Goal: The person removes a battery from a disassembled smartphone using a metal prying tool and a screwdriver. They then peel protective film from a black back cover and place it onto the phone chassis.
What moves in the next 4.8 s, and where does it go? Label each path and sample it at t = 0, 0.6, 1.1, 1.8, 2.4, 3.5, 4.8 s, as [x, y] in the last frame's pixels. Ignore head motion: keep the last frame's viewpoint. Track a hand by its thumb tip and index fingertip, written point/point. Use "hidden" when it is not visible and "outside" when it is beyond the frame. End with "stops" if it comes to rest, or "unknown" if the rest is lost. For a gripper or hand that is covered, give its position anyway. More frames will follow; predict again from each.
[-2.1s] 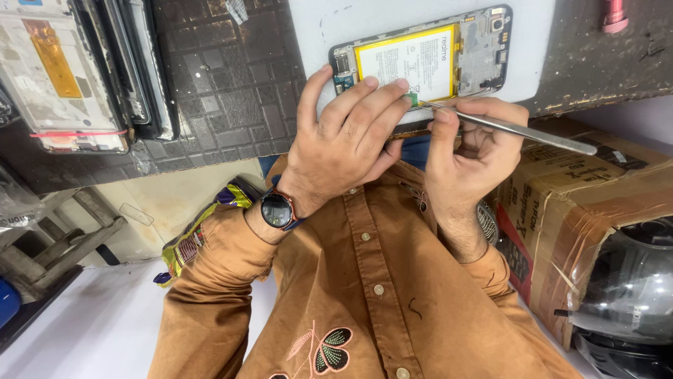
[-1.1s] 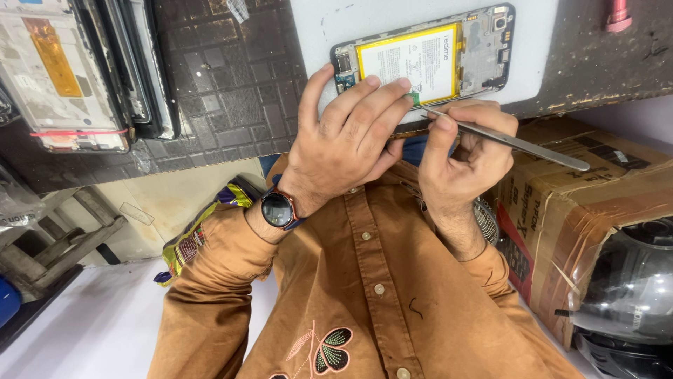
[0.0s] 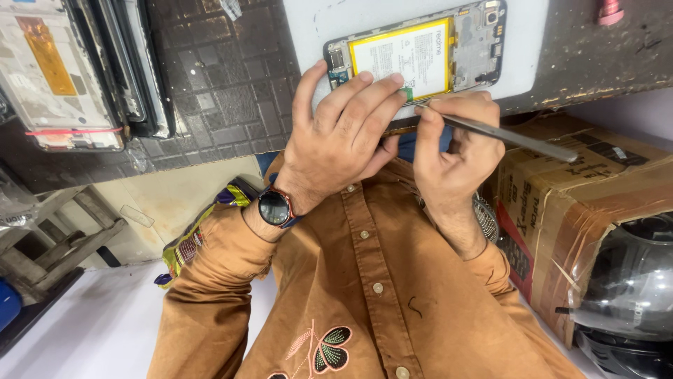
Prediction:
metal tweezers: [498, 133] [531, 119] [535, 124] [528, 130] [535, 128] [536, 135] [542, 134]
right hand: [430, 109]/[443, 103] [472, 102]/[481, 103] [478, 104]/[485, 101] [475, 105]/[484, 100] [482, 104]/[489, 101] [486, 107]/[498, 103] [486, 103]/[496, 101]

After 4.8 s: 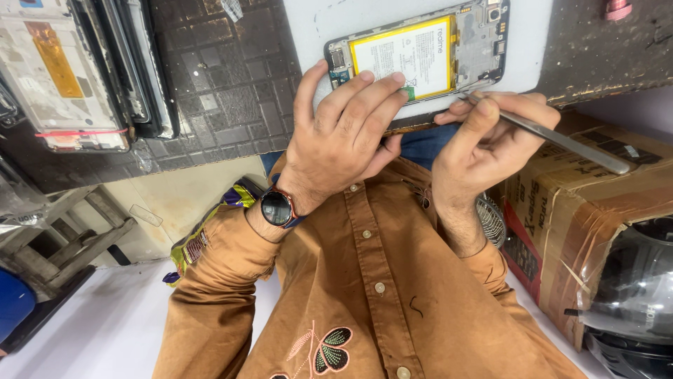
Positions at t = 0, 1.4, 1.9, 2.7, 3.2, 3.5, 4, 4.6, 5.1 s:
metal tweezers: [545, 133] [554, 117] [549, 117] [527, 71] [512, 41] [515, 31] [506, 39] [592, 65] [535, 97]
left hand: [392, 130]/[393, 94] [393, 128]/[399, 87] stops
right hand: [487, 102]/[498, 100] [496, 101]/[507, 94] [495, 98]/[504, 93] [508, 22]/[511, 7] [495, 20]/[499, 15] [498, 30]/[503, 15] [489, 22]/[499, 10] [569, 17]/[566, 21] [540, 59]/[549, 56]

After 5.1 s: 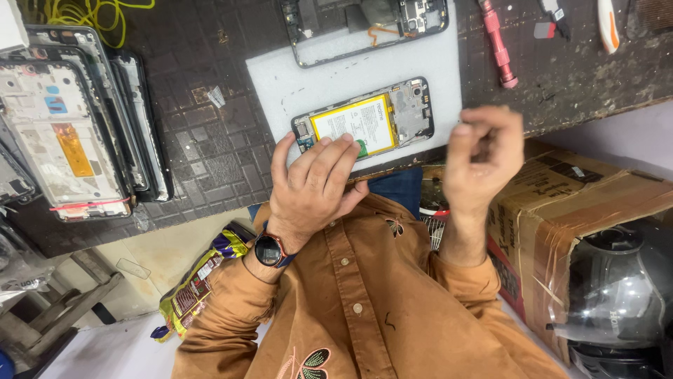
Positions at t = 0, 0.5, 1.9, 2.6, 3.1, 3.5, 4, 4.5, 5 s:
metal tweezers: [454, 149] [429, 170] [411, 170] [400, 164] [398, 157] [415, 192] [411, 179] [444, 166] [584, 32]
right hand: [462, 119]/[470, 115] [423, 146]/[417, 134] [414, 158]/[405, 130] [410, 145]/[399, 108] [409, 153]/[400, 110] [416, 157]/[414, 142] [405, 166]/[403, 139] [432, 157]/[435, 131] [549, 61]/[566, 43]

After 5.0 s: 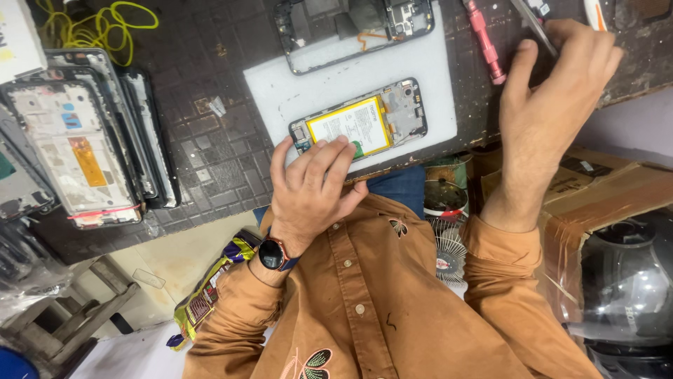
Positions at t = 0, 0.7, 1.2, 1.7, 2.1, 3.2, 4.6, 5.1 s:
metal tweezers: [532, 21] [540, 44] stops
small black speaker cover: [540, 7] [584, 5] [335, 171] [303, 152] [304, 150] [312, 153] [316, 147] [315, 145]
left hand: [361, 176]/[348, 147] [361, 194]/[347, 158] [305, 168]/[277, 138] [298, 160]/[280, 128] [297, 159]/[285, 125] [295, 171]/[305, 134] [315, 148]/[302, 126] [321, 148]/[304, 122]
right hand: [533, 55]/[548, 36] [575, 2]/outside [346, 175]/[342, 162] [316, 166]/[312, 143] [311, 158]/[311, 137] [322, 183]/[326, 148] [328, 213]/[328, 168] [325, 211]/[327, 171]

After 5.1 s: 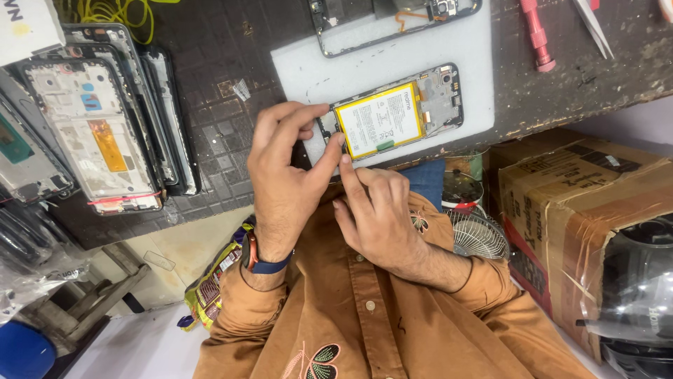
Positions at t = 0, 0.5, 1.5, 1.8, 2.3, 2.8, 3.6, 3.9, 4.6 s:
phone chassis with yellow-edged battery: [390, 114] [390, 114] [390, 114] [390, 114] [390, 114] [390, 114] [391, 125] [397, 124] [401, 122]
small black speaker cover: [333, 132] [334, 133] [333, 135] [333, 135] [333, 135] [333, 135] [334, 148] [347, 159] [352, 154]
left hand: [339, 135]/[323, 107] [339, 139]/[325, 106] [343, 144]/[320, 103] [343, 148]/[327, 100] [346, 140]/[327, 106] [349, 149]/[322, 107] [350, 155]/[318, 104] [361, 151]/[339, 107] [371, 147]/[354, 108]
right hand: [339, 202]/[344, 160] [342, 207]/[345, 166] [350, 202]/[351, 169] [349, 201]/[350, 164] [351, 198]/[349, 164] [346, 203]/[349, 165] [360, 201]/[365, 175] [379, 174]/[394, 174] [384, 169]/[397, 182]

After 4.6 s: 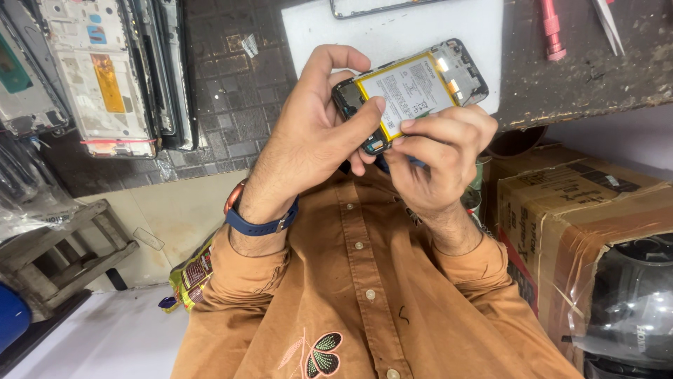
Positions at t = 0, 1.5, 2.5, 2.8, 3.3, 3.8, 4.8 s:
phone chassis with yellow-edged battery: [410, 94] [425, 96] [442, 87] [433, 86] [395, 87] [392, 89] [389, 91]
small black speaker cover: [359, 118] hidden [412, 184] [401, 174] [331, 112] [334, 103] [331, 106]
left hand: [381, 102]/[366, 65] [423, 184]/[373, 145] [405, 181]/[396, 117] [391, 173]/[380, 96] [332, 93]/[305, 67] [339, 90]/[331, 64] [339, 121]/[332, 91]
right hand: [390, 136]/[403, 143] [458, 165]/[469, 145] [459, 165]/[463, 158] [444, 159]/[445, 144] [436, 132]/[442, 121] [413, 122]/[396, 94] [421, 116]/[427, 87]

